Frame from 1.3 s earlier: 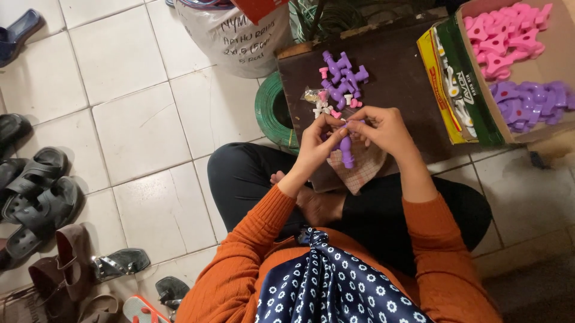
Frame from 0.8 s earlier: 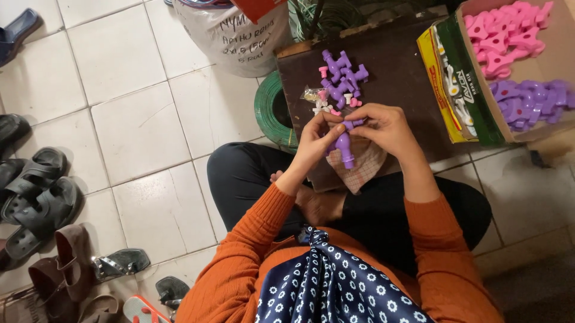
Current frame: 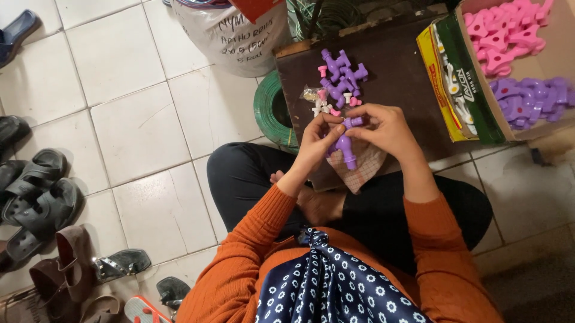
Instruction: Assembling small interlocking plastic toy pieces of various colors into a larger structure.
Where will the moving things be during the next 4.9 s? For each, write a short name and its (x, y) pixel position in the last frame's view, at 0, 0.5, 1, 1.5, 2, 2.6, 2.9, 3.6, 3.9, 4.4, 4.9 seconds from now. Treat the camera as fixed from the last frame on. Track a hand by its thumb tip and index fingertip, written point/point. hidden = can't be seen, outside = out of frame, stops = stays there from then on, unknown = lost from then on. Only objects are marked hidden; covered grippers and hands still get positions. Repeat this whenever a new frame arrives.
left hand: (344, 126)/(342, 118) (343, 126)/(340, 117) (344, 127)/(340, 119) (340, 130)/(335, 123) (342, 130)/(337, 123) (348, 141)/(346, 141) (343, 145)/(339, 140) (343, 152)/(338, 139) (344, 154)/(340, 139) (344, 154)/(342, 140) (342, 149)/(341, 137)
right hand: (345, 133)/(345, 117) (345, 130)/(346, 114) (346, 133)/(350, 117) (348, 132)/(351, 120) (349, 134)/(353, 123) (352, 133)/(356, 126) (347, 134)/(351, 127) stops

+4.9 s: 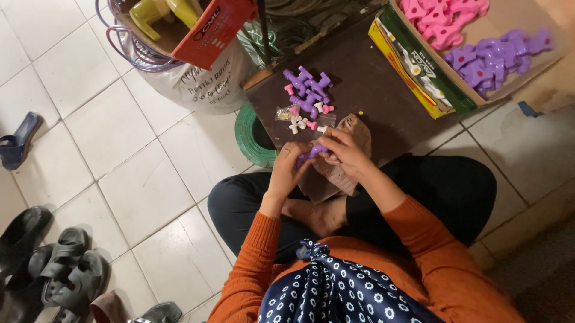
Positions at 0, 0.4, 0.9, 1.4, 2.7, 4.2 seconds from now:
purple plastic faucet-shaped piece: (312, 153) (305, 143) (295, 143) (327, 132) (502, 25) (482, 32)
left hand: (316, 160)/(312, 149) (309, 155)/(300, 140) (300, 150)/(295, 128) (313, 148)/(295, 117) (288, 145)/(287, 134) (298, 150)/(297, 141)
right hand: (319, 138)/(320, 139) (316, 132)/(320, 121) (300, 139)/(298, 127) (327, 139)/(324, 112) (483, 28)/(502, 18) (468, 36)/(486, 23)

